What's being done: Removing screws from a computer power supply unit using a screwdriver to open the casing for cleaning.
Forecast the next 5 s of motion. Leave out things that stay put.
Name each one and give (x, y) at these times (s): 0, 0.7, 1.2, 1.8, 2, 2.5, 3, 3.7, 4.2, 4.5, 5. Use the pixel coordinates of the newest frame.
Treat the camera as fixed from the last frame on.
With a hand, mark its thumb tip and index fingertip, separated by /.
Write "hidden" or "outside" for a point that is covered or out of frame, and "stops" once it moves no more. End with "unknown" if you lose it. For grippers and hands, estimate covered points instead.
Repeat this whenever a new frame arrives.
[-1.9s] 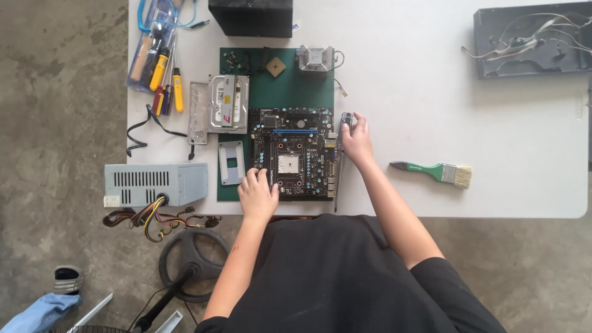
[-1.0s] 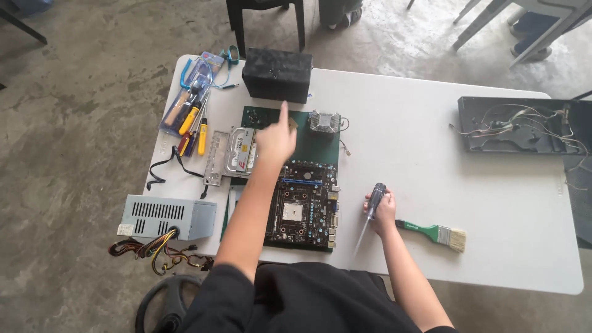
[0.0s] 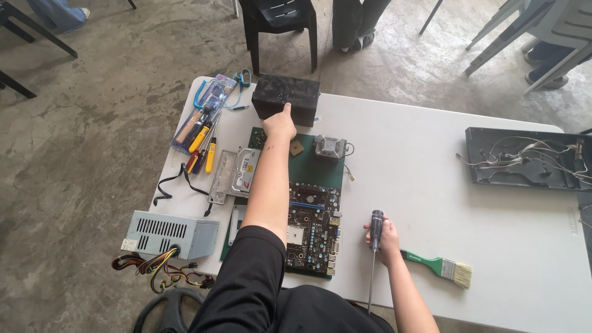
clear-handled screwdriver: (375, 249) (378, 254) (366, 246) (386, 244) (387, 245) (383, 245) (388, 229) (395, 234) (393, 242) (395, 245) (393, 251)
left hand: (286, 127)/(288, 105) (280, 263)/(284, 244) (280, 265)/(277, 243) (273, 266)/(276, 240) (272, 265)/(275, 241) (272, 260)/(279, 246) (277, 265)/(274, 260) (275, 258)/(271, 260) (286, 247)/(285, 231) (277, 126)/(292, 95) (286, 121)/(289, 93)
right hand: (387, 218)/(378, 215) (399, 223)/(383, 224) (370, 239)/(380, 220) (386, 239)/(402, 235) (385, 240)/(402, 236) (378, 239)/(392, 234) (391, 220)/(407, 207) (401, 229)/(416, 224) (398, 243)/(412, 238) (400, 248)/(413, 243) (398, 258)/(413, 254)

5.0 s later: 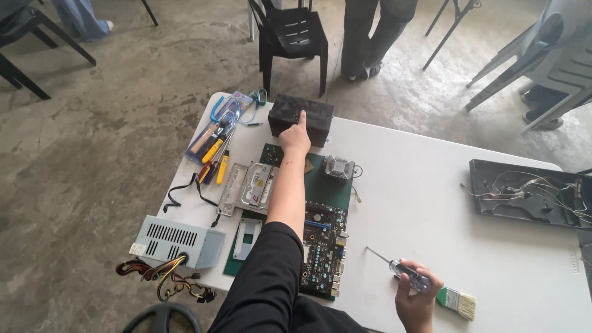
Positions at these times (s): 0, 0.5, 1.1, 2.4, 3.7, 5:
clear-handled screwdriver: (399, 269) (401, 271) (399, 270) (358, 243) (413, 283) (389, 261)
left hand: (298, 137)/(302, 111) (292, 144)/(299, 119) (302, 155)/(305, 127) (276, 253)/(275, 236) (312, 216)/(306, 225) (314, 218)/(308, 218)
right hand: (404, 276)/(419, 273) (409, 276)/(424, 275) (406, 276)/(421, 274) (355, 243)/(371, 240) (447, 302)/(444, 301) (385, 284)/(398, 277)

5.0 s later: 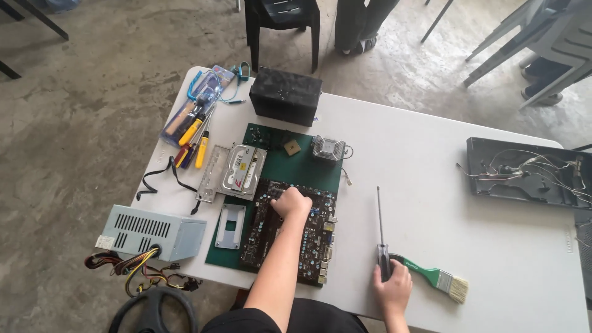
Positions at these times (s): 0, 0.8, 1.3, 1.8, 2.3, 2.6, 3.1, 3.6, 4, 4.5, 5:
left hand: (305, 200)/(298, 200) (291, 202)/(292, 199) (303, 208)/(302, 202) (303, 206)/(303, 197) (261, 192)/(262, 188) (280, 171)/(282, 167) (304, 173)/(305, 157) (292, 159)/(276, 143) (289, 149)/(269, 140) (306, 171)/(304, 158) (287, 167)/(286, 156)

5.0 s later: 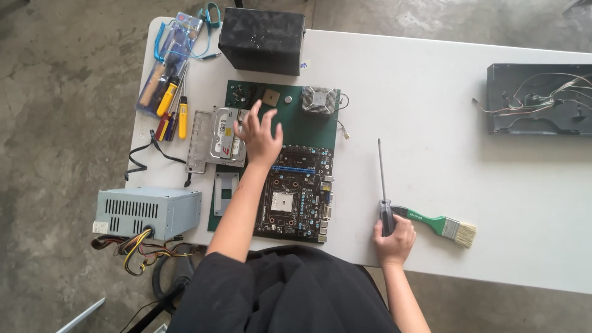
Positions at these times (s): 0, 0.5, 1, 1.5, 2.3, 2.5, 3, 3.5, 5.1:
clear-handled screwdriver: (385, 199) (381, 205) (382, 206) (383, 210) (377, 207) (376, 204) (360, 209) (347, 213) (358, 206)
left hand: (278, 125)/(274, 113) (260, 199)/(249, 184) (265, 192)/(259, 168) (256, 175)/(266, 173) (166, 203)/(152, 182) (144, 213)/(129, 193) (128, 229)/(115, 200) (116, 235)/(116, 198) unknown
right hand: (380, 222)/(393, 217) (381, 224)/(394, 219) (381, 223)/(394, 218) (380, 226)/(395, 218) (381, 220)/(399, 213) (380, 215)/(396, 213) (374, 217)/(387, 214) (367, 224)/(378, 222) (370, 221)/(386, 218)

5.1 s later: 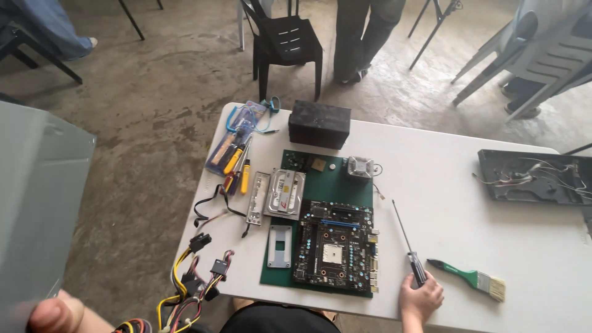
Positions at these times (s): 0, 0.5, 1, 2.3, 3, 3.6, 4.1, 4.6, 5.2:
clear-handled screwdriver: (411, 252) (420, 256) (435, 266) (435, 266) (486, 271) outside outside outside outside
grey power supply unit with cables: hidden (209, 160) (530, 268) (493, 313) (464, 244) (475, 256) (459, 215) (459, 226) (480, 252)
green-handled paintbrush: (473, 278) (473, 278) (476, 279) (582, 291) stops
right hand: (412, 273)/(425, 271) (408, 280)/(427, 272) (472, 291)/(478, 272) (470, 285)/(472, 262) (461, 295)/(459, 287) outside outside outside (588, 288)/outside

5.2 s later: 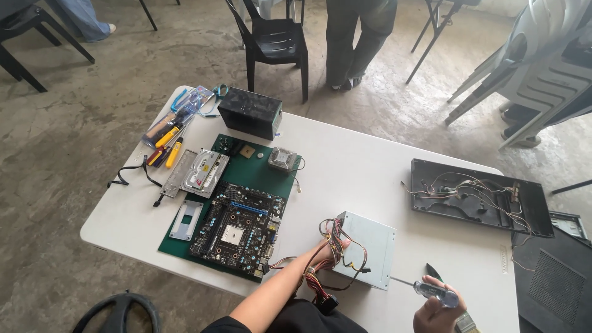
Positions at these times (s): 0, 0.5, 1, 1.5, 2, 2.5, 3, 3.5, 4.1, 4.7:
clear-handled screwdriver: (425, 289) (429, 288) (425, 279) (413, 283) (402, 291) (389, 262) (383, 254) (384, 252) (389, 265) (415, 269)
black motherboard: (238, 228) (238, 228) (238, 228) (238, 228) (238, 228) (238, 228) (237, 222) (232, 222) (218, 220) (221, 222)
green work mat: (232, 195) (232, 195) (232, 195) (232, 195) (232, 195) (232, 195) (233, 193) (228, 192) (215, 189) (220, 188)
left hand: (350, 239)/(339, 238) (328, 240)/(331, 246) (309, 302)/(296, 304) (292, 301)/(295, 301) (252, 251)/(247, 239) (239, 237)/(224, 214) (293, 211)/(296, 196) (284, 212)/(289, 191) (282, 217)/(286, 199) (328, 306)/(296, 267)
right hand: (437, 296)/(448, 289) (441, 295)/(451, 290) (438, 289)/(445, 281) (425, 284)/(431, 271) (427, 291)/(432, 278) (427, 275)/(439, 268) (421, 290)/(431, 285) (421, 291)/(429, 279) (426, 289)/(435, 284) (425, 284)/(432, 277)

